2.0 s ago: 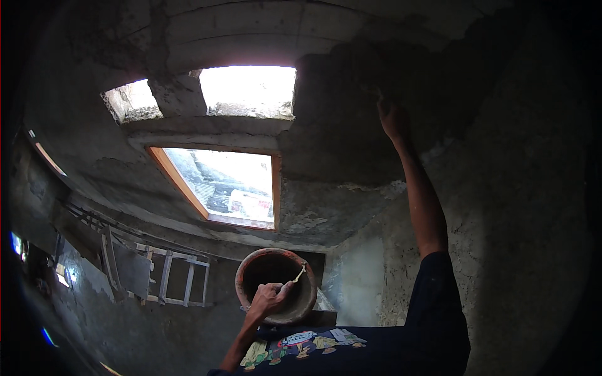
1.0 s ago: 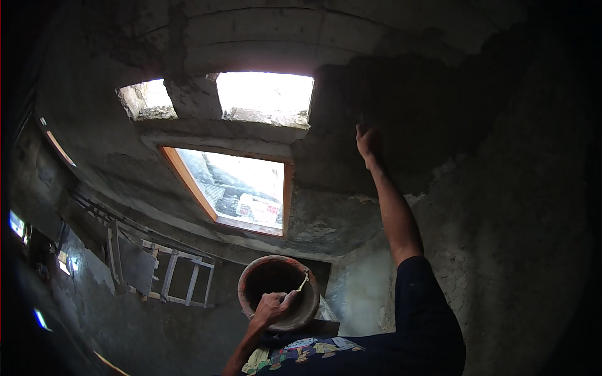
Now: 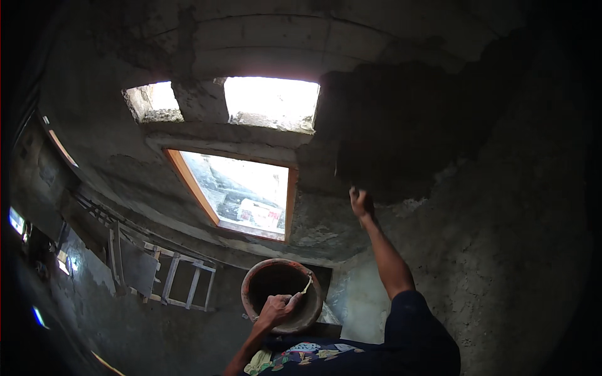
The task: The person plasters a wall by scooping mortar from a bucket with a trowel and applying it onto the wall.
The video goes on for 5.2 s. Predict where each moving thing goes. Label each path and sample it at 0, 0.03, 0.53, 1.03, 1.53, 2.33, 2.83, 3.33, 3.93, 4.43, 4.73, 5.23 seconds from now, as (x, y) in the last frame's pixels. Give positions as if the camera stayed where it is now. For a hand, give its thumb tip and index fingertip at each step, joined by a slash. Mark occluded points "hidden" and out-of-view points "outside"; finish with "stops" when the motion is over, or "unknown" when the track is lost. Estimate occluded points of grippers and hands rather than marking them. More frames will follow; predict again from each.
mortar-stained round bucket: (281, 296) (281, 297) (299, 301) (307, 311) (303, 308) (300, 306) (300, 302) (298, 303) (299, 302) stops
pointed steel trowel: (350, 173) (352, 180) (379, 281) (333, 318) (299, 314) (298, 320) (333, 292) (385, 187) (406, 98) (403, 95) (393, 117) (401, 104)
left hand: (302, 294)/(295, 302) (301, 295)/(295, 303) (315, 293)/(307, 300) (301, 296)/(293, 309) (288, 295)/(281, 310) (274, 286)/(272, 300) (268, 287)/(268, 300) (277, 298)/(277, 295) (278, 290)/(276, 307) (281, 289)/(278, 305) stops
right hand: (356, 183)/(360, 186) (356, 195)/(360, 199) (393, 305)/(400, 292) (357, 328)/(359, 314) (313, 314)/(315, 313) (321, 327)/(321, 319) (340, 310)/(346, 304) (391, 214)/(401, 210) (420, 120)/(422, 128) (413, 116)/(411, 123) (402, 134)/(400, 142) (404, 125)/(404, 136)

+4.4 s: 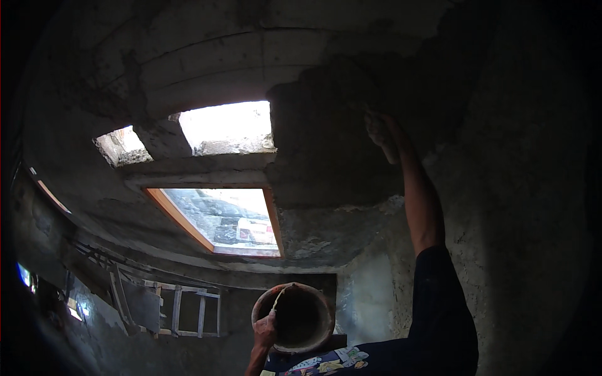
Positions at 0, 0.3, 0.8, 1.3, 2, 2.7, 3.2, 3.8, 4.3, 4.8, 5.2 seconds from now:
pointed steel trowel: (357, 94) (352, 118) (357, 103) (366, 147) (320, 319) (321, 321) (295, 328) (290, 333) (295, 337) (309, 318) (330, 263)
left hand: (271, 312)/(272, 327) (272, 312)/(273, 328) (273, 310)/(273, 325) (273, 309)/(274, 323) (273, 306)/(276, 313) (260, 315)/(262, 326) (259, 318)/(262, 330) (256, 322)/(261, 334) (249, 323)/(257, 336) (250, 316)/(259, 330) (281, 312)/(278, 324)
right hand: (372, 113)/(371, 120) (365, 134)/(364, 143) (364, 125)/(366, 136) (368, 164)/(369, 172) (334, 347)/(337, 333) (337, 334)/(343, 323) (309, 329)/(310, 322) (308, 338)/(308, 329) (324, 345)/(321, 336) (327, 335)/(329, 329) (355, 290)/(361, 278)

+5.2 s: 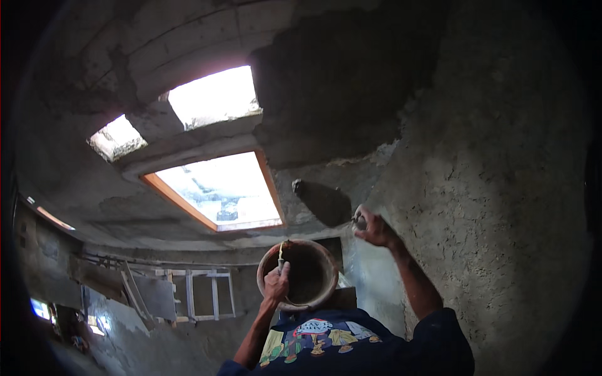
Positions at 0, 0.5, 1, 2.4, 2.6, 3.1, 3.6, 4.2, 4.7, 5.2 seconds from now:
mortar-stained round bucket: (297, 275) (298, 262) (299, 258) (306, 265) (311, 273) stops
pointed steel trowel: (328, 205) (369, 51) (349, 34) (349, 260) (329, 280) (313, 290) (308, 290) (295, 290) (299, 290) (330, 255)
left hand: (288, 262)/(287, 276) (308, 257)/(297, 266) (312, 259)/(299, 265) (305, 254)/(305, 270) (300, 262)/(300, 280) (285, 264)/(283, 283) (284, 265)/(285, 283) (269, 265)/(271, 282) (260, 264)/(264, 281) (277, 262)/(277, 274)
right hand: (356, 229)/(360, 217) (389, 83)/(394, 69) (368, 58)/(364, 67) (380, 277)/(379, 262) (354, 283)/(353, 273) (327, 293)/(330, 282) (324, 294)/(330, 288) (312, 300)/(317, 297) (322, 310)/(325, 302) (353, 276)/(357, 267)

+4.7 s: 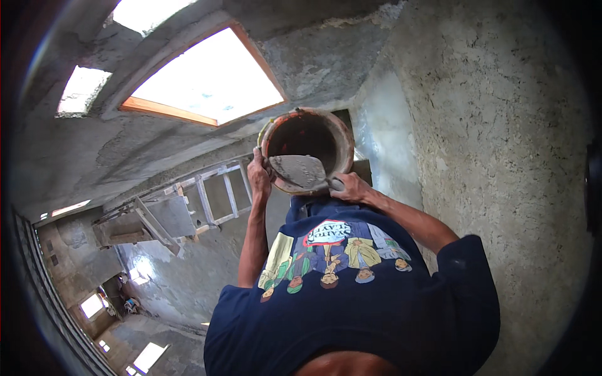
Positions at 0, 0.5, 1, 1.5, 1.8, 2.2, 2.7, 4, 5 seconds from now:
mortar-stained round bucket: (307, 151) (308, 149) (301, 146) (293, 133) (295, 139) (298, 138) (304, 140) stops
pointed steel trowel: (304, 172) (333, 126) (350, 2) hidden hidden hidden hidden hidden outside
left hand: (253, 150)/(261, 168) (271, 143)/(274, 157) (301, 131)/(294, 153) (296, 126)/(291, 148) (295, 130)/(292, 153) (301, 129)/(297, 151) (305, 132)/(300, 154) (302, 136)/(297, 158) (303, 138)/(296, 159)
right hand: (332, 193)/(334, 183) (362, 150)/(366, 138) (394, 35)/(397, 21) unknown

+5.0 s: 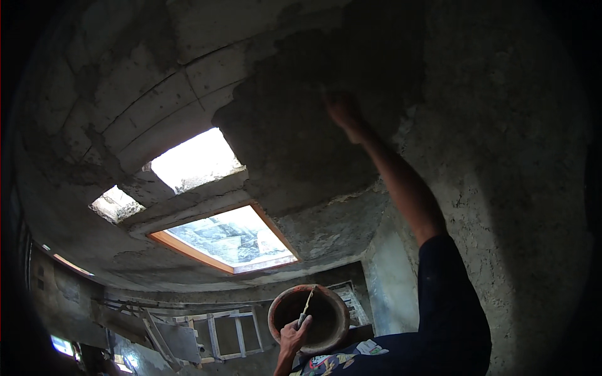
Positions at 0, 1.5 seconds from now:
pointed steel trowel: (310, 81) (304, 121)
right hand: (326, 93)/(329, 103) (308, 135)/(317, 143)

